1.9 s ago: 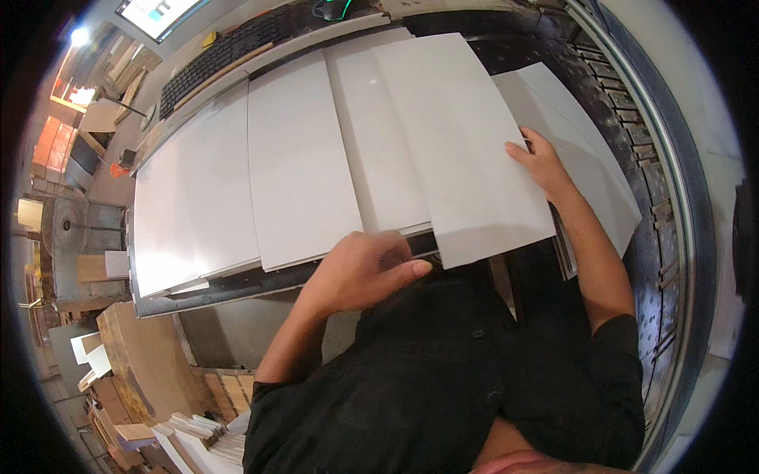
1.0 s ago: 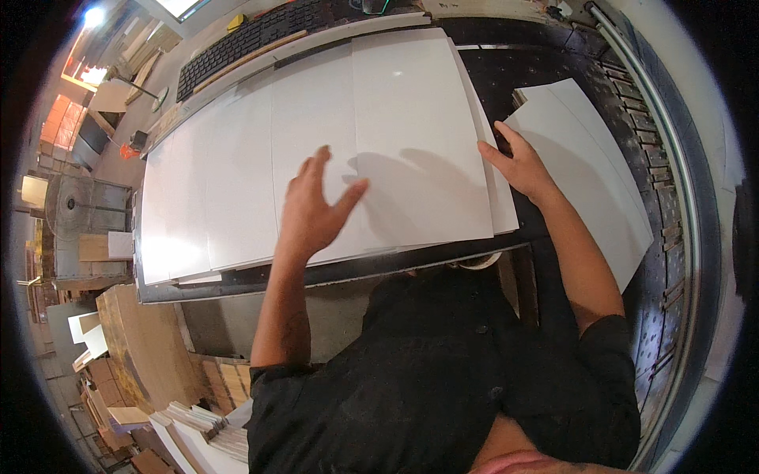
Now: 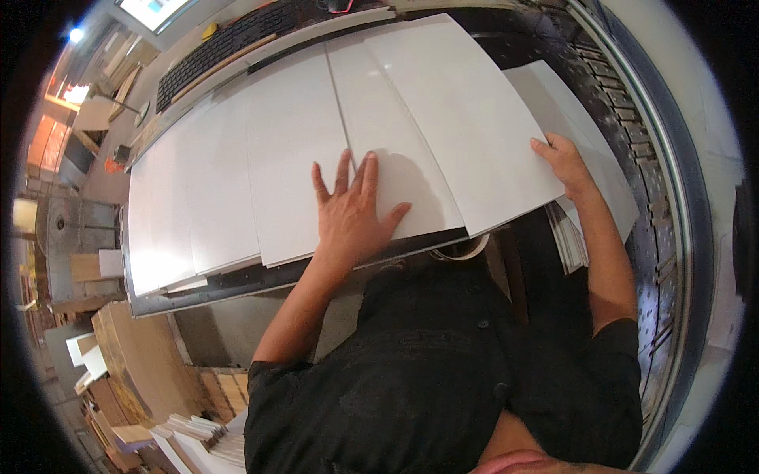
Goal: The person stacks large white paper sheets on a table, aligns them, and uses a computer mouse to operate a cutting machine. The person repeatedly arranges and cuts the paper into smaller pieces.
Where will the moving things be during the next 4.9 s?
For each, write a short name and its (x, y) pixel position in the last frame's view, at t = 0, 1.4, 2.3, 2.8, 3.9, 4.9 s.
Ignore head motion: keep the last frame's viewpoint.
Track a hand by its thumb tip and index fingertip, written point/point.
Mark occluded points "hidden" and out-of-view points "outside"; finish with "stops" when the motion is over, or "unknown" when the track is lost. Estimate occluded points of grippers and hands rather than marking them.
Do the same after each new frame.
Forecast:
single white panel: (471, 124) (558, 156) (516, 124) (489, 124) (493, 104) (514, 110)
thick stack of white panels: (587, 160) (569, 202) (530, 143) (507, 134) (538, 108) (623, 234)
left hand: (406, 206)/(371, 155) (571, 162)/(522, 132) (537, 133)/(481, 116) (502, 182)/(475, 126) (428, 212)/(427, 170) (578, 323)/(579, 307)
right hand: (534, 141)/(531, 146) (594, 173)/(604, 164) (546, 132)/(553, 124) (533, 129)/(544, 121) (540, 151)/(528, 155) (628, 409)/(627, 420)

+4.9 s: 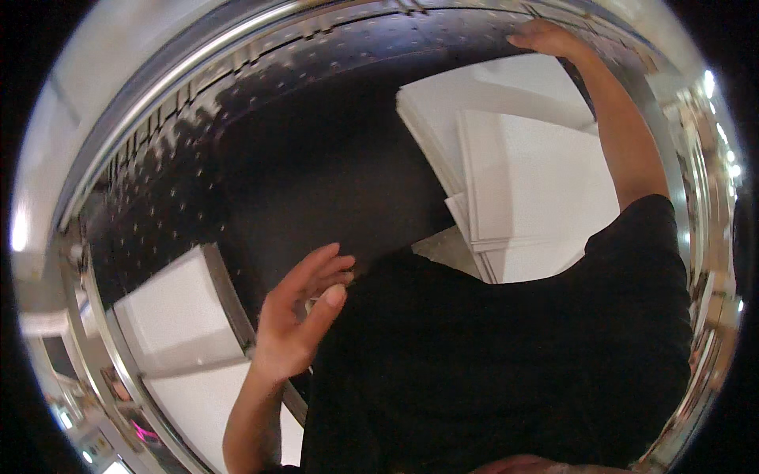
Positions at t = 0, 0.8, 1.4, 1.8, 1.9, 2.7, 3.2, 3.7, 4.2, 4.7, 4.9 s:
loose bundle of white panels: (540, 184) (539, 183) (564, 208) (517, 219) stops
small stack of white panels: (486, 92) (486, 92) (486, 92) (486, 92) (486, 92) (490, 114) (492, 108) (480, 110) (394, 119) (209, 251) (206, 271)
left hand: (338, 293)/(332, 250) (470, 117)/(436, 105) (474, 209)/(459, 174) (484, 237)/(472, 181) (480, 234)/(467, 181) (464, 207)/(447, 169) (444, 128)/(422, 137) (417, 115)/(400, 128) (289, 139)/(289, 157) (126, 298)/(136, 299) (126, 295)/(136, 298)
right hand: (508, 43)/(524, 38) (602, 149)/(611, 159) (596, 143)/(603, 145) (560, 122)/(563, 119) (557, 126)/(564, 128) (584, 111)/(590, 108) unknown

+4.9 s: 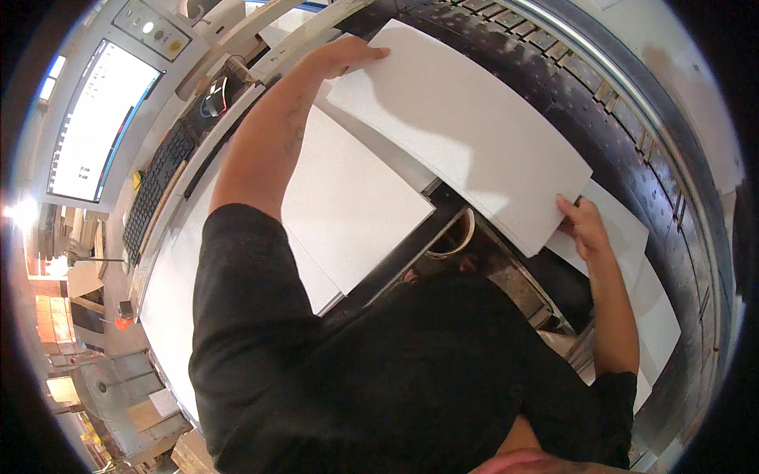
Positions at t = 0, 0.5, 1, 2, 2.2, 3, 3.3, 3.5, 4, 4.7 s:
small stack of white panels: (463, 130) (414, 126) (396, 114) (416, 136) (416, 136) (416, 136) (416, 136) (416, 136) (416, 136) hidden
single white panel: (611, 225) (611, 225) (611, 225) (585, 197) (576, 194) (409, 89) (408, 104) (426, 91) (391, 103) (353, 89)
single white panel: hidden hidden hidden hidden hidden (571, 417) (608, 398) (642, 361) (563, 182) (462, 134)
left hand: (391, 46)/(377, 56) (355, 57)/(345, 46) (362, 118)/(352, 81) (382, 116)/(367, 79) (442, 98)/(425, 64) (289, 59)/(285, 57) (301, 61)/(281, 45) (376, 78)/(340, 49) (384, 134)/(356, 89) (367, 130)/(328, 95)
right hand: (560, 194)/(555, 196) (496, 172)/(498, 178) (450, 148)/(464, 166) (646, 195)/(653, 211) (657, 193)/(659, 206) (600, 382)/(608, 376) (649, 355)/(654, 349) (685, 311)/(688, 304) (564, 71)/(567, 78) (453, 96)/(469, 73)

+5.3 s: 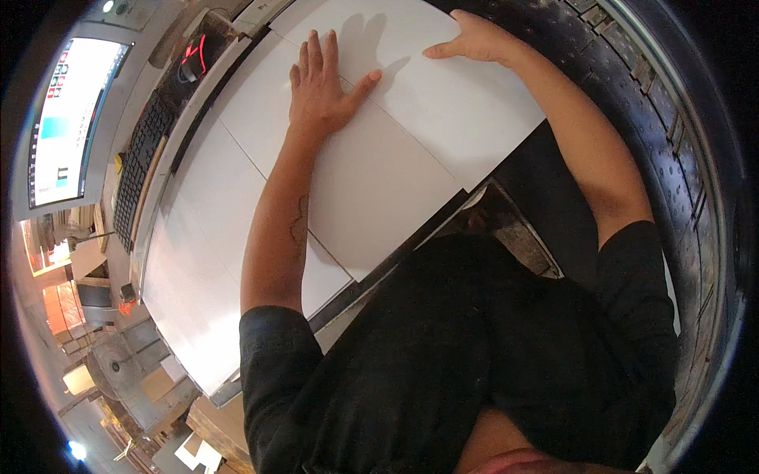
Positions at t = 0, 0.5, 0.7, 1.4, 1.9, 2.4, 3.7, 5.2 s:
single white panel: (433, 83) (437, 72) (430, 60) (396, 56) (393, 60) (399, 45) (358, 28) (358, 28)
black backlit computer mouse: (192, 60) (192, 60) (192, 60) (192, 60) (192, 60) (192, 60) (208, 49) (209, 43)
left hand: (380, 77)/(332, 35) (385, 82)/(338, 39) (385, 80)/(335, 39) (354, 64)/(317, 33) (216, 218)/(187, 201) (227, 355)/(217, 365) (245, 371)/(241, 373) (246, 369)/(241, 375)
right hand: (427, 56)/(452, 23) (533, 48)/(547, 27) (565, 77)/(572, 55) (503, 66)/(513, 49) (529, 51)/(515, 42) (526, 36)/(516, 32) (196, 60)/(201, 30) (207, 51)/(200, 30)

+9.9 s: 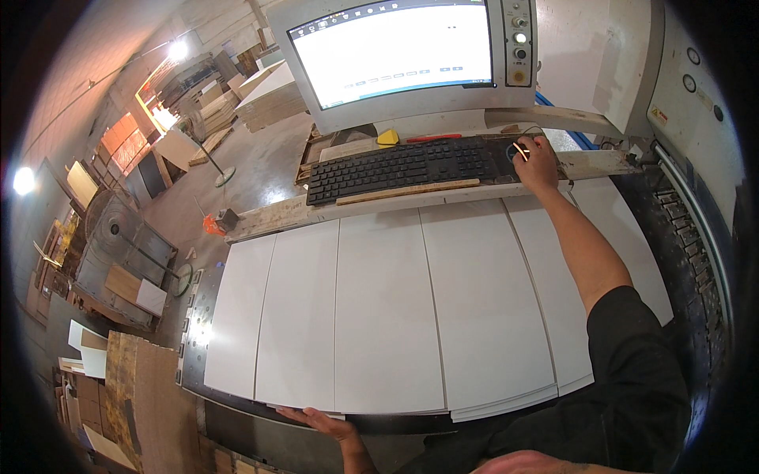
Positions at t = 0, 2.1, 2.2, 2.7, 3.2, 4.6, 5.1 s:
left hand: (304, 412)/(280, 406) (326, 408)/(289, 409) (332, 407)/(293, 409) (341, 405)/(302, 411) (327, 415)/(304, 409) (337, 411)/(293, 412) (351, 405)/(306, 409)
right hand: (520, 156)/(522, 141) (498, 143)/(501, 125) (482, 147)/(479, 134) (471, 140)/(466, 138) (475, 139)/(471, 137) (474, 140)/(470, 140) (479, 132)/(474, 131)

